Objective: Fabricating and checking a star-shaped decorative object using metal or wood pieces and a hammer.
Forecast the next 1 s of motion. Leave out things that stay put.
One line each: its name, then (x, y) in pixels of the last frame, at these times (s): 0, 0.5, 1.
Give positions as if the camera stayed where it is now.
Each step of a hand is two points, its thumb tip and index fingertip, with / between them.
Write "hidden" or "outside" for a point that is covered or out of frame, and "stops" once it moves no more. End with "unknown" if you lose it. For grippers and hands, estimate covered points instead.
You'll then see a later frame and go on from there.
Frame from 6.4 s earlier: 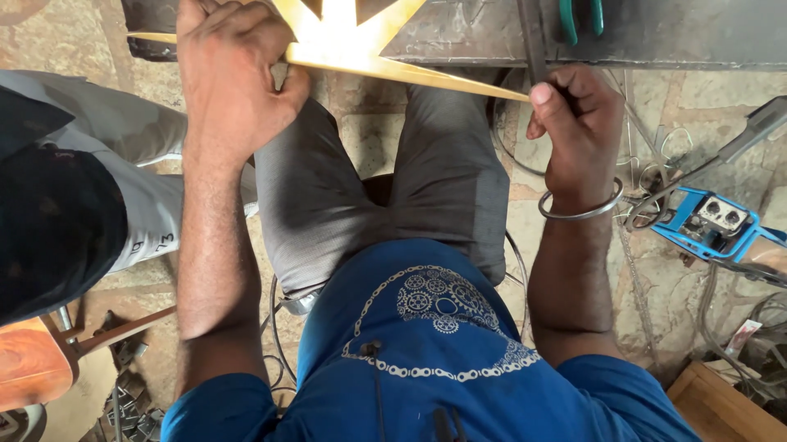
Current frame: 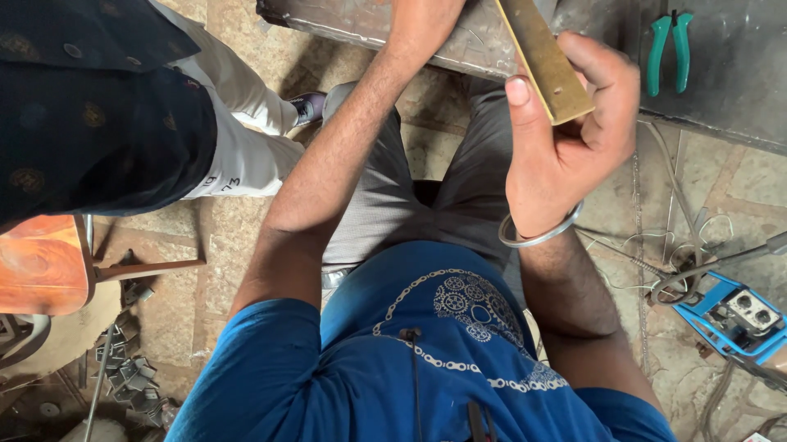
brass half-star bracket: (516, 18) (516, 17) (430, 31)
right hand: (516, 78)/(563, 56) (522, 75)/(568, 54) (604, 49)/(611, 28)

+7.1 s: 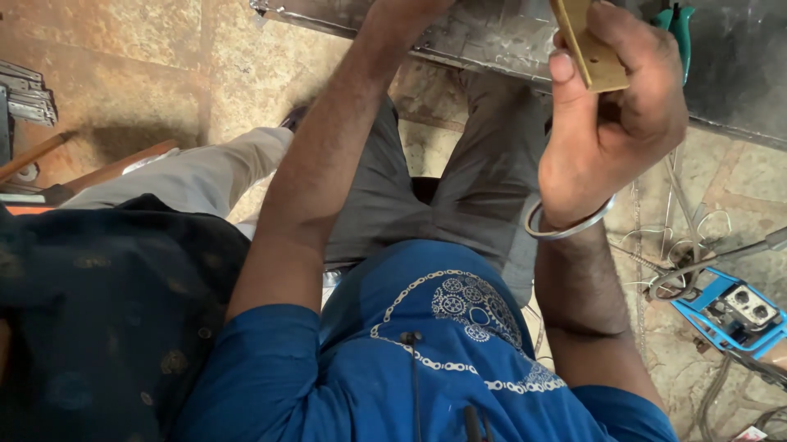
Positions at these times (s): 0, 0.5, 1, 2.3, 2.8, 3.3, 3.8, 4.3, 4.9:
brass half-star bracket: (573, 18) (588, 16) outside outside (543, 58) (605, 23) (552, 87) (404, 77) (371, 101)
right hand: (559, 51)/(593, 27) (563, 32)/(601, 12) (574, 29)/(622, 3) (580, 44)/(628, 10) (611, 48)/(609, 14) outside (553, 142)/(557, 127) (548, 111)/(566, 85) (529, 25)/outside

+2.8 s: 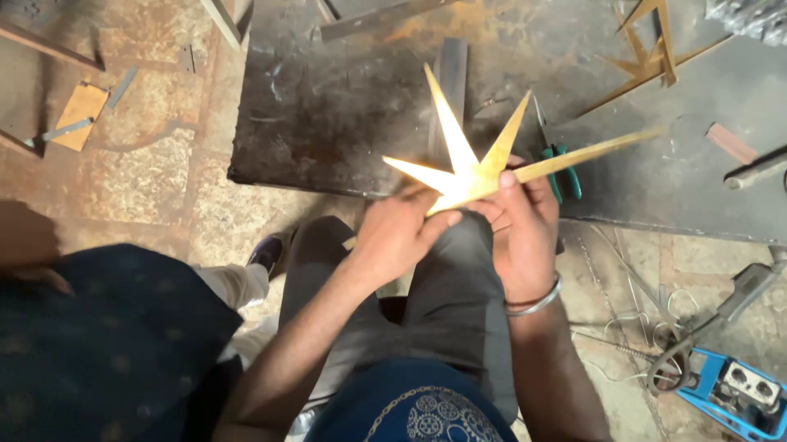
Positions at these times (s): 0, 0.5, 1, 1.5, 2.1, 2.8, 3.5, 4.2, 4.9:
brass half-star bracket: (469, 184) (511, 155) (484, 201) (367, 202) (343, 221) (343, 243) (348, 215) (362, 214) (359, 213)
gray steel rail block: (450, 92) (450, 92) (450, 92) (450, 92) (446, 107) (460, 146) (481, 159) stops
wooden-handled hammer: (514, 136) (514, 136) (514, 136) (514, 136) (514, 136) (514, 136) (514, 136) (514, 136) (541, 140)
left hand: (456, 216)/(441, 190) (427, 234)/(430, 224) (489, 204)/(493, 190) (359, 190)/(377, 193) (335, 201)/(355, 221) (333, 219)/(342, 234) (337, 193)/(350, 210) (361, 196)/(355, 216) (361, 198)/(349, 219)
right hand: (513, 176)/(508, 153) (543, 139)/(533, 121) (494, 242)/(495, 230) (488, 216)/(498, 196) (463, 155)/(480, 105) (464, 175)/(468, 117) (413, 111)/(398, 103) (561, 212)/(580, 195) (557, 192)/(554, 194)

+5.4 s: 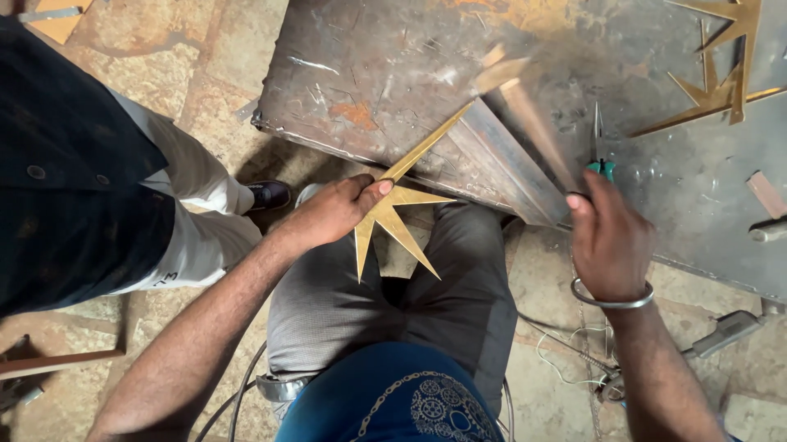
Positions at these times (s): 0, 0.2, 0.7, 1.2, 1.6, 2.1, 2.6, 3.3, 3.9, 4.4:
wooden-handled hammer: (541, 138) (519, 144) (522, 142) (533, 137) (531, 139) (524, 143) (545, 138) (545, 137) (536, 139) (587, 129)

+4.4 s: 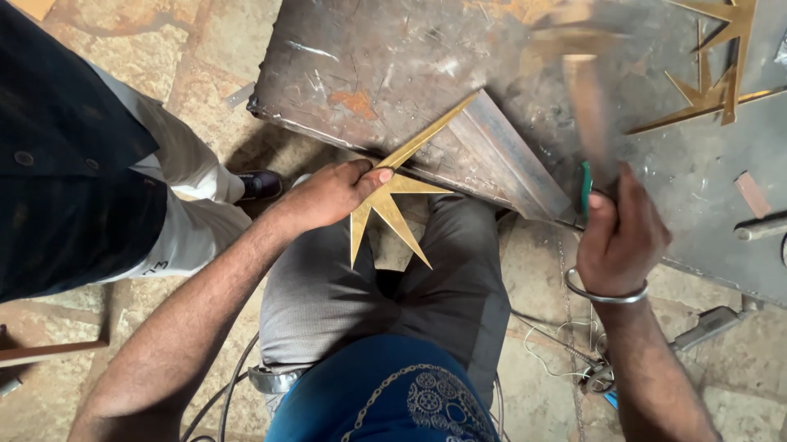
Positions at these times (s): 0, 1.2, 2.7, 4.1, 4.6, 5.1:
brass half-star bracket: (373, 190) (371, 195) (434, 280) (494, 230) (468, 98) (510, 39)
wooden-handled hammer: (589, 123) (565, 140) (578, 139) stops
left hand: (387, 175)/(372, 182) (386, 180)/(370, 184) (440, 271)/(429, 274) (415, 204)/(497, 227) (417, 50)/(435, 24) outside
right hand: (579, 192)/(594, 169) (586, 201)/(599, 179) (568, 190)/(585, 146) (616, 138)/(630, 122) (556, 211)/(586, 204) (519, 212)/(570, 195)

